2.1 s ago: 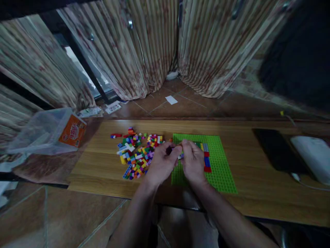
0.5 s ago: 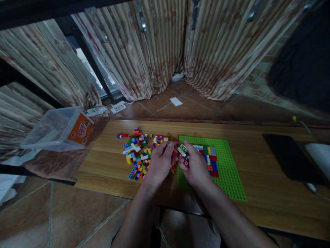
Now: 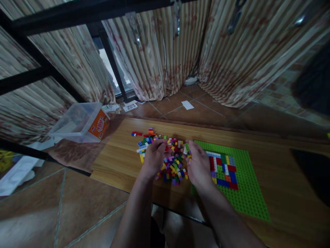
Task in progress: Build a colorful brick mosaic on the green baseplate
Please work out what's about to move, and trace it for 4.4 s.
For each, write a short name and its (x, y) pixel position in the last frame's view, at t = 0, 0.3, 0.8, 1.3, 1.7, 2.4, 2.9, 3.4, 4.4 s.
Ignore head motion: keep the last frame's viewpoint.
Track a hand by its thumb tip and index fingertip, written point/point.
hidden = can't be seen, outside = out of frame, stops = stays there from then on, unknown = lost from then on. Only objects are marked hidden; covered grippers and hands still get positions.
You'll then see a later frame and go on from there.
small purple brick: hidden hidden hidden hidden (173, 146) (168, 147) (164, 148) (181, 151) (225, 175)
left hand: (168, 143)/(169, 142) (163, 149)/(166, 143) (162, 150)/(164, 139) (166, 149)/(168, 142) (172, 155)/(179, 142) (171, 149)/(170, 151) (166, 147)/(166, 146) (184, 150)/(183, 148) (229, 176)/(230, 179)
right hand: (189, 141)/(186, 142) (173, 146)/(175, 139) (169, 154)/(164, 146) (170, 150)/(169, 145) (174, 146)/(172, 144) (171, 154)/(167, 150) (174, 152)/(169, 148) (205, 149)/(199, 147) (264, 146)/(257, 144)

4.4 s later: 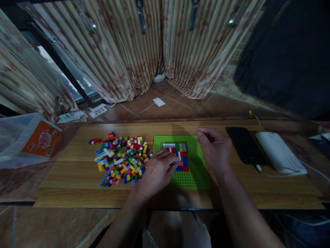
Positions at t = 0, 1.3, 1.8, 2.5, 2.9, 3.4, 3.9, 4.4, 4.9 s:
small purple brick: (178, 163) (180, 158) (183, 158) (182, 159) (182, 159) (181, 159) (167, 152) (159, 151) (157, 152)
left hand: (178, 163)/(181, 165) (180, 159)/(184, 157) (174, 158)/(177, 149) (157, 154)/(162, 143) (159, 154)/(164, 145) (161, 153)/(164, 146) (159, 153)/(164, 146) (160, 153)/(167, 151) (161, 152)/(165, 147)
right hand: (198, 132)/(196, 131) (193, 144)/(191, 143) (186, 156)/(190, 160) (185, 161)/(182, 159) (184, 161)/(183, 161) (184, 161)/(184, 161) (172, 152)/(172, 152) (168, 152)/(164, 152) (172, 143)/(171, 143)

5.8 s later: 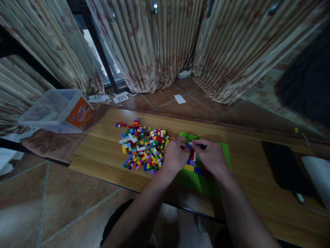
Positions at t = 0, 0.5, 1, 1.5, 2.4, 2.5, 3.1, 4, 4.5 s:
light blue brick: hidden hidden hidden hidden (148, 128) (179, 138) (208, 140) (205, 159) (204, 155)
left hand: (185, 150)/(188, 141) (185, 150)/(188, 142) (156, 135)/(158, 128) (118, 139)/(119, 132) (147, 127)/(148, 127) (178, 136)/(180, 137) (183, 141)/(184, 144) (182, 146)/(184, 145) (182, 147)/(184, 146)
right hand: (193, 144)/(190, 143) (193, 144)/(190, 144) (194, 146)/(194, 143) (183, 151)/(184, 146) (209, 138)/(204, 136) (200, 143)/(197, 138) (206, 145)/(205, 142) (205, 164)/(202, 160) (207, 161)/(204, 156)

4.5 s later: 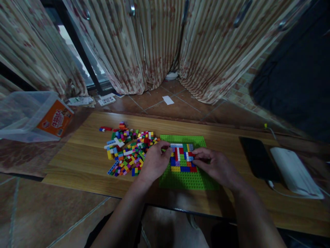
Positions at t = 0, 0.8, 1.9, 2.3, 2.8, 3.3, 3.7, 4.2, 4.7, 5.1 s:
small lime green brick: hidden hidden hidden hidden (141, 155) (144, 152) (149, 151) (147, 151) (136, 145) (142, 145)
left hand: (170, 149)/(172, 147) (167, 149)/(172, 146) (134, 131)/(136, 129) (128, 131)/(131, 129) (133, 133)/(133, 131) (139, 138)/(142, 141) (151, 144)/(151, 151) (151, 146)/(150, 154) (140, 140)/(139, 144) (144, 142)/(144, 139)
right hand: (194, 160)/(191, 156) (189, 153)/(195, 152) (179, 156)/(178, 158) (157, 169)/(153, 168) (140, 159)/(141, 154) (146, 150)/(147, 145) (150, 147)/(151, 142) (149, 149)/(151, 144) (149, 148)/(149, 146) (148, 153)/(145, 148)

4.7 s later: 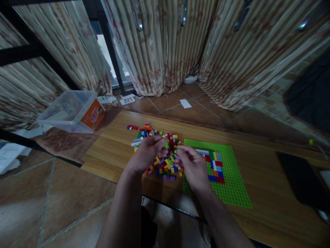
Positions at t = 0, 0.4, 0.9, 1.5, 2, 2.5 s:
small lime green brick: (167, 145) (172, 146) (190, 155) (198, 161) (200, 166) hidden
left hand: (172, 141)/(168, 145) (176, 144)/(173, 140) (191, 160)/(191, 155) (197, 165)/(197, 165) (199, 166)/(199, 166) (193, 161)/(199, 162)
right hand: (178, 150)/(177, 148) (174, 155)/(171, 149) (207, 152)/(202, 149) (230, 152)/(223, 150) (232, 154)/(224, 152) (214, 159)/(208, 159)

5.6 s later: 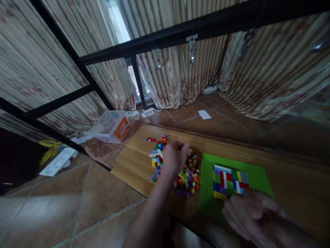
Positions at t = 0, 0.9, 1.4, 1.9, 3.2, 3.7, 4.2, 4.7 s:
small orange brick: hidden hidden (226, 172) (217, 173) (212, 171) (210, 175) (261, 173) (247, 191)
joined green and purple bricks: hidden (183, 144) (217, 167) (209, 170) (206, 168) hidden hidden hidden
left hand: (187, 144)/(185, 150) (186, 148)/(186, 140) (222, 171)/(219, 165) (209, 163)/(210, 168) (208, 162)/(211, 170) (215, 171)/(210, 172) (177, 146)/(175, 149) (175, 148)/(176, 147)
right hand: (256, 223)/(250, 226) (234, 182)/(221, 174) (220, 177)/(219, 168) (212, 177)/(210, 169) (216, 176)/(213, 167) (207, 181)/(206, 170) (257, 176)/(256, 166) (245, 195)/(243, 189)

